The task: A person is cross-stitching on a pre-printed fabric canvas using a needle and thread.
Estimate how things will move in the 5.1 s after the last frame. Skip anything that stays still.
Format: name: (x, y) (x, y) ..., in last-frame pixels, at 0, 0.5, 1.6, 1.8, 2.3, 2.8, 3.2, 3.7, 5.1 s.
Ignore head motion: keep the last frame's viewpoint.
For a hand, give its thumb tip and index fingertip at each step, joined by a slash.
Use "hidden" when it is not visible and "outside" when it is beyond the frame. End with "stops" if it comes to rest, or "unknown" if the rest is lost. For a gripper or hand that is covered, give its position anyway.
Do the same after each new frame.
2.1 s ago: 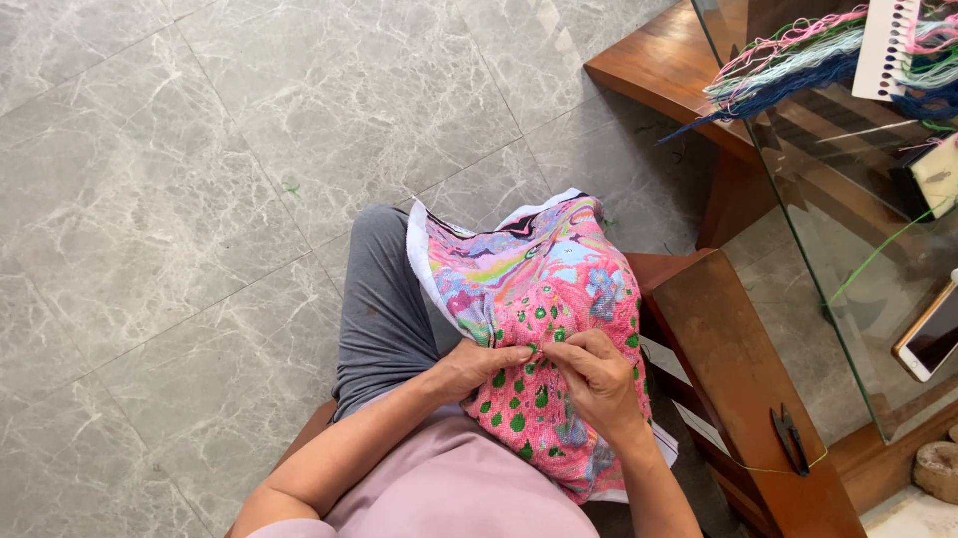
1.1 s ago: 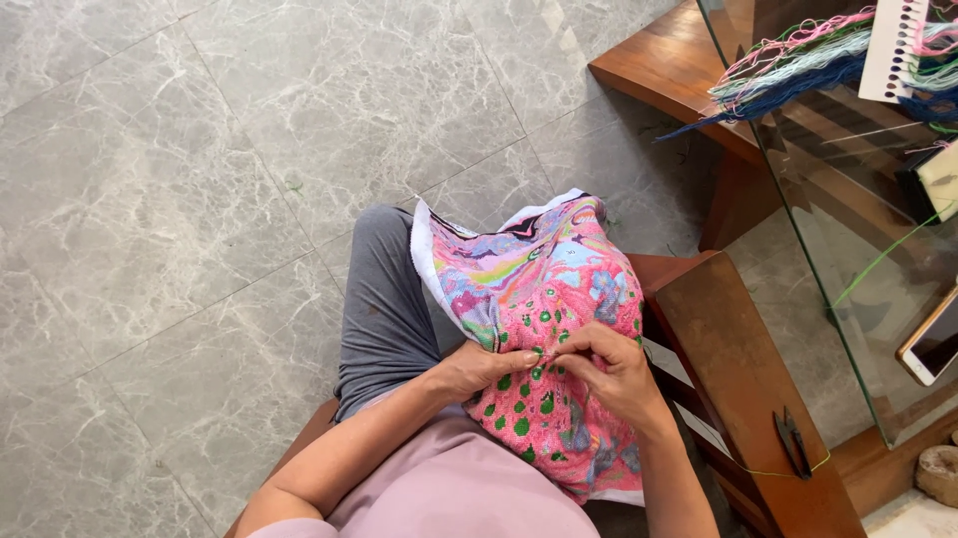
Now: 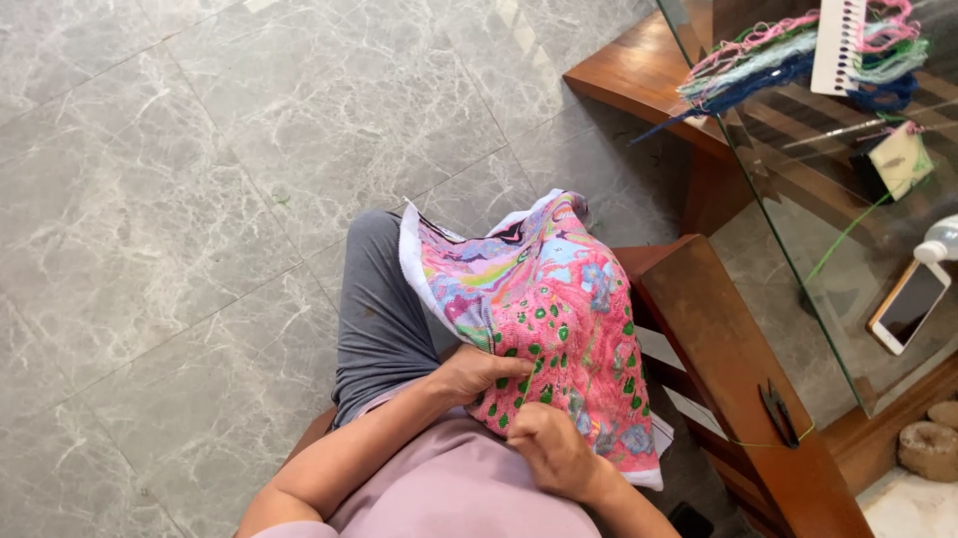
needle with green thread: (513, 424) (554, 354) (544, 345) (545, 346) (544, 341) stops
left hand: (534, 367)/(530, 349) (536, 366)/(536, 343) (536, 363)/(532, 330) (536, 362)/(531, 336) (535, 342)/(537, 343) (536, 343)/(539, 343) (539, 351)/(541, 328) (551, 351)/(548, 321) (534, 345)/(535, 326)
right hand: (518, 438)/(516, 435) (564, 362)/(559, 355) (555, 349)/(551, 339) (554, 348)/(551, 345) (549, 346)/(549, 339) (550, 345)/(547, 334) (542, 339)/(546, 332) (539, 336)/(539, 325) (563, 344)/(548, 330)

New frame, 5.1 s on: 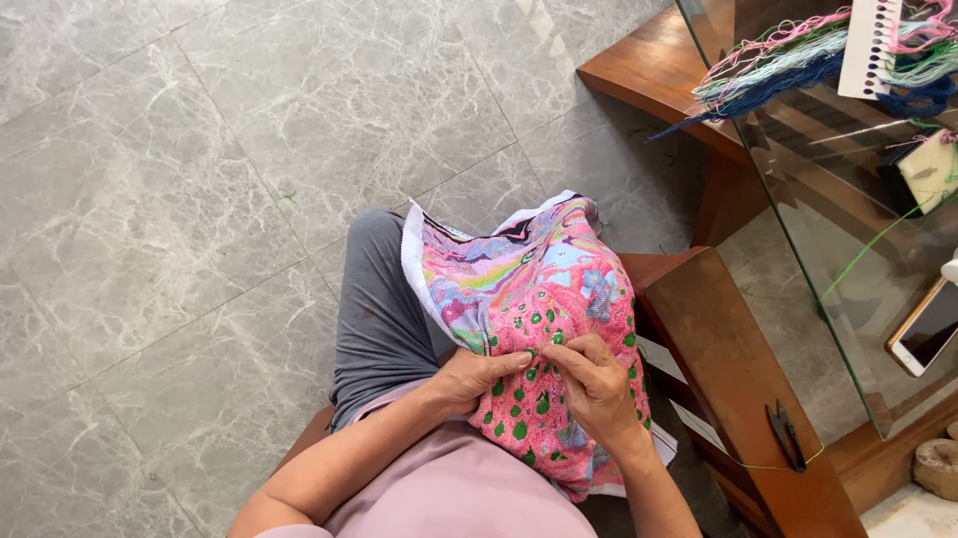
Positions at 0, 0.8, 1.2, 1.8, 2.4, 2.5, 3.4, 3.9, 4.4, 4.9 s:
needle with green thread: (539, 351) (537, 352) (540, 355) (530, 365) (504, 430) (513, 417) (551, 360) (608, 383) (598, 373) (589, 388)
left hand: (530, 358)/(533, 336) (533, 352)/(533, 330) (536, 357)/(537, 334) (537, 378)/(541, 350) (532, 380)/(532, 362) (532, 380)/(533, 357) (533, 376)/(534, 345) (539, 367)/(532, 328) stops
right hand: (560, 358)/(544, 344) (548, 354)/(540, 356) (544, 354)/(543, 358) (535, 368)/(533, 361) (505, 439)/(506, 437) (518, 424)/(516, 424) (560, 365)/(556, 364) (622, 387)/(620, 387) (609, 375)/(599, 375) (583, 402)/(577, 406)

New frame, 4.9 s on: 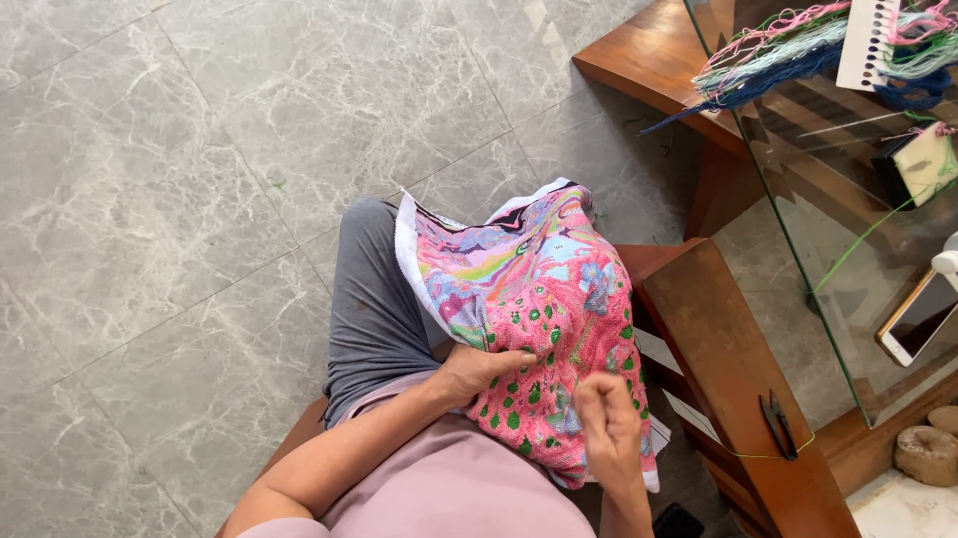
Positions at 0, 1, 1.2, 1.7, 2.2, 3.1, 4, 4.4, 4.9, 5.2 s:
needle with green thread: (587, 381) (533, 355) (534, 355) (535, 350) (534, 350) (535, 348) stops
left hand: (535, 357)/(529, 322) (534, 360)/(527, 339) (533, 360)/(527, 335) (528, 351)/(525, 333) (525, 350)/(525, 324) (526, 348)/(523, 322) (529, 350)/(535, 346) (530, 343)/(531, 320) (531, 343)/(531, 329) (527, 345)/(525, 345)
right hand: (581, 395)/(575, 400) (543, 359)/(541, 348) (543, 358)/(539, 348) (541, 354)/(541, 343) (543, 356)/(540, 341) (541, 352)/(540, 350) (542, 351)/(540, 345) stops

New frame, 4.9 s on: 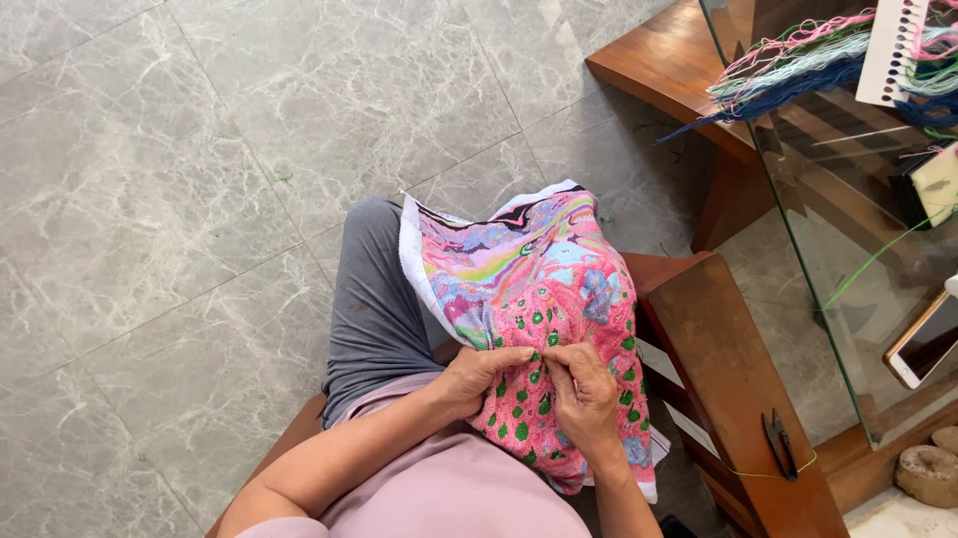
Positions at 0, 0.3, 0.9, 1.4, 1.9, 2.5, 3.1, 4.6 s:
needle with green thread: (540, 354) (537, 354) (534, 356) (532, 349) (524, 334) (522, 348) (606, 271) (532, 352)
left hand: (532, 353)/(532, 338) (527, 354)/(525, 354) (529, 357)/(524, 357) (537, 369)/(533, 332) (539, 366)/(537, 333) (538, 369)/(534, 338) (535, 380)/(533, 348) (523, 355)/(521, 328)
right hand: (548, 360)/(543, 351) (545, 360)/(540, 352) (540, 361)/(541, 351) (535, 349)/(531, 350) (528, 332)/(528, 338) (524, 346)/(519, 345) (606, 272)/(597, 281) (544, 358)/(538, 347)

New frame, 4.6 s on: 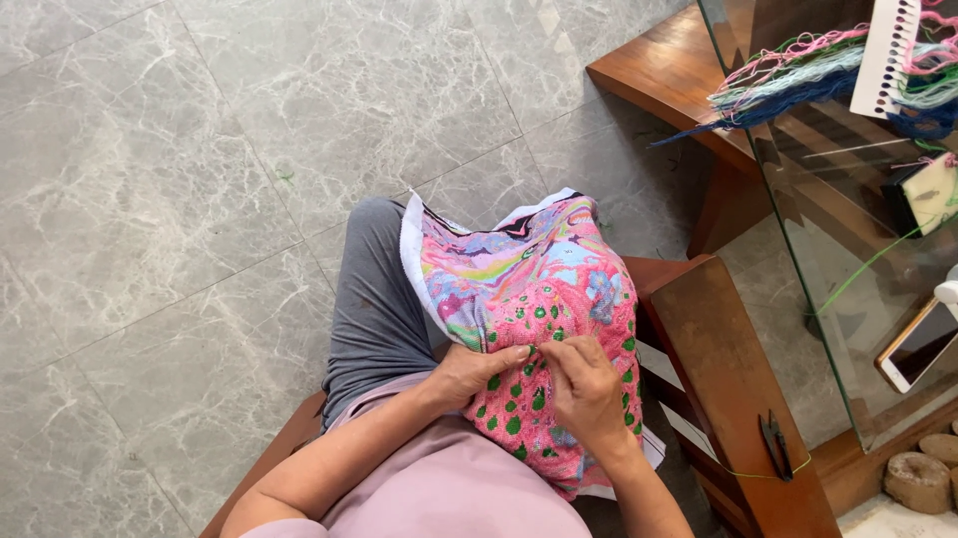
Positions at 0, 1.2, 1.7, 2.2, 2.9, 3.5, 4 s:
needle with green thread: (537, 348) (544, 349) (531, 360) (514, 423) (550, 354) (531, 395) (542, 354)
left hand: (528, 352)/(525, 325) (541, 347)/(539, 328) (536, 374)/(538, 348) (528, 369)/(527, 350) (534, 360)/(533, 338) (546, 352)/(541, 328) (534, 357)/(529, 342)
right hand: (549, 355)/(543, 343) (553, 350)/(544, 349) (539, 359)/(535, 350) (519, 429)/(516, 429) (557, 360)/(554, 356) (539, 403)/(531, 401) (551, 362)/(548, 347)

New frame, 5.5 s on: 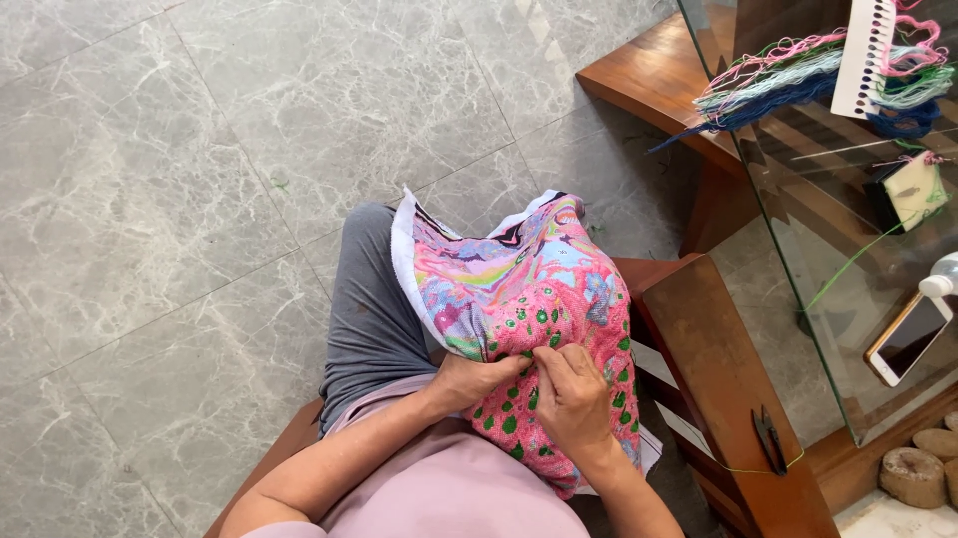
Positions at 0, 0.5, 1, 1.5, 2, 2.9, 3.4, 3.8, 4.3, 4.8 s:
needle with green thread: (531, 354) (532, 350) (533, 348) (534, 350) (528, 334) (540, 349) stops
left hand: (527, 356)/(516, 331) (523, 348)/(525, 350) (527, 351)/(529, 351) (529, 349)/(533, 344) (541, 370)/(535, 337) (528, 355)/(529, 338) (527, 357)/(528, 329) (527, 358)/(530, 338) (526, 357)/(524, 329) (524, 348)/(520, 327)
right hand: (544, 356)/(538, 349) (540, 359)/(536, 347) (540, 354)/(536, 348) (540, 353)/(542, 345) (531, 338)/(533, 337) (551, 357)/(543, 346) (549, 360)/(540, 345) (552, 357)/(540, 345) (552, 356)/(539, 346) (542, 349)/(538, 341)

